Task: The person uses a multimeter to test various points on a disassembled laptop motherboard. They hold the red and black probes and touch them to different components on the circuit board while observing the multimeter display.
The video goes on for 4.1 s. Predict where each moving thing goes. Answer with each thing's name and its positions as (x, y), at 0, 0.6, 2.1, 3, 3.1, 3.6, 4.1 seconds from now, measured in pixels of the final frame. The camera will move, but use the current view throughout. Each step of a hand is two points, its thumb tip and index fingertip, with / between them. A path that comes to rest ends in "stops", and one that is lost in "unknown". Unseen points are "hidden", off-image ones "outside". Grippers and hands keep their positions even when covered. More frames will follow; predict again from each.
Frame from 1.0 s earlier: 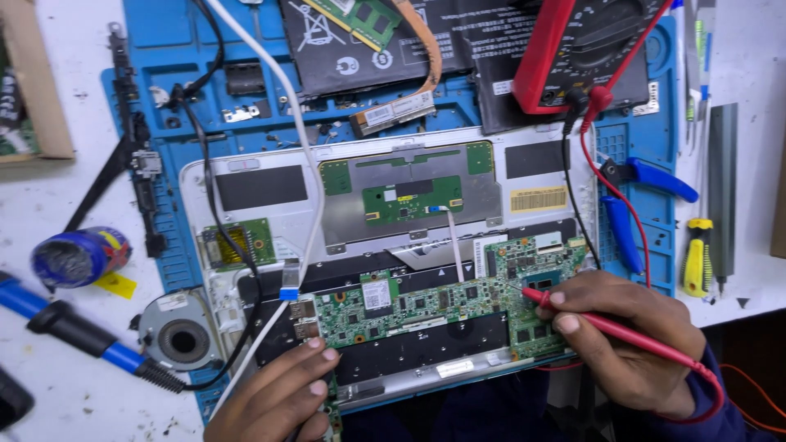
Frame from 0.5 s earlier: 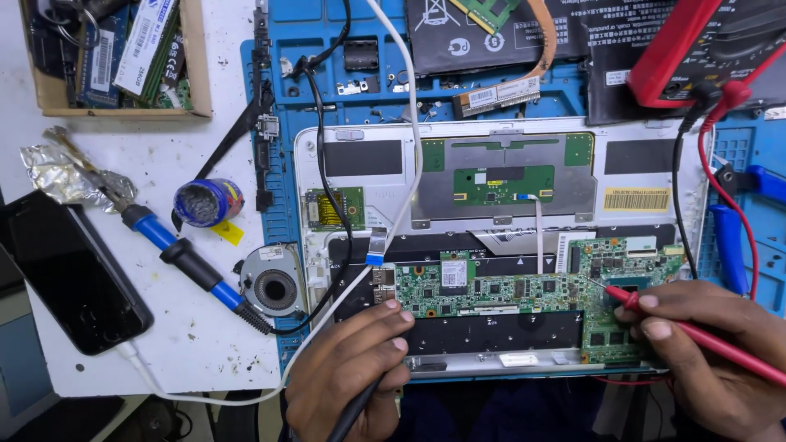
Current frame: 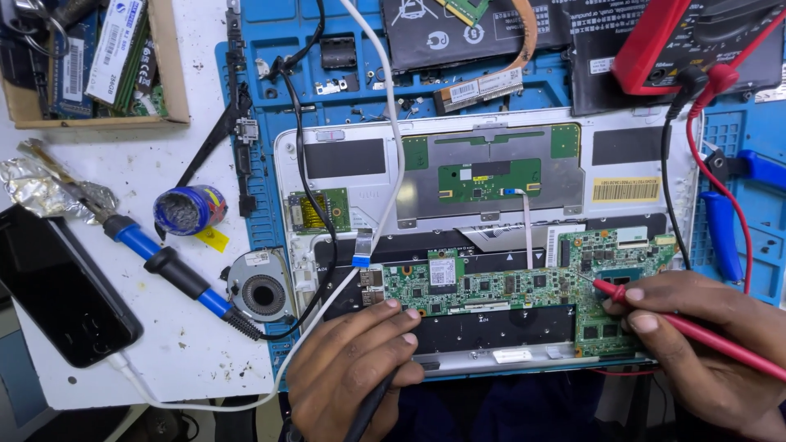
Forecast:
red multimeter probe: (688, 328) (688, 338) (637, 323) (642, 322) stops
black multimeter probe: (367, 410) (379, 391) hidden hidden hidden hidden hidden
left hand: (420, 370)/(415, 338) (400, 361)/(419, 336) (423, 362)/(418, 340) stops
right hand: (639, 312)/(632, 291) (621, 316)/(627, 295) (580, 311)/(576, 295) (586, 308)/(581, 293) stops

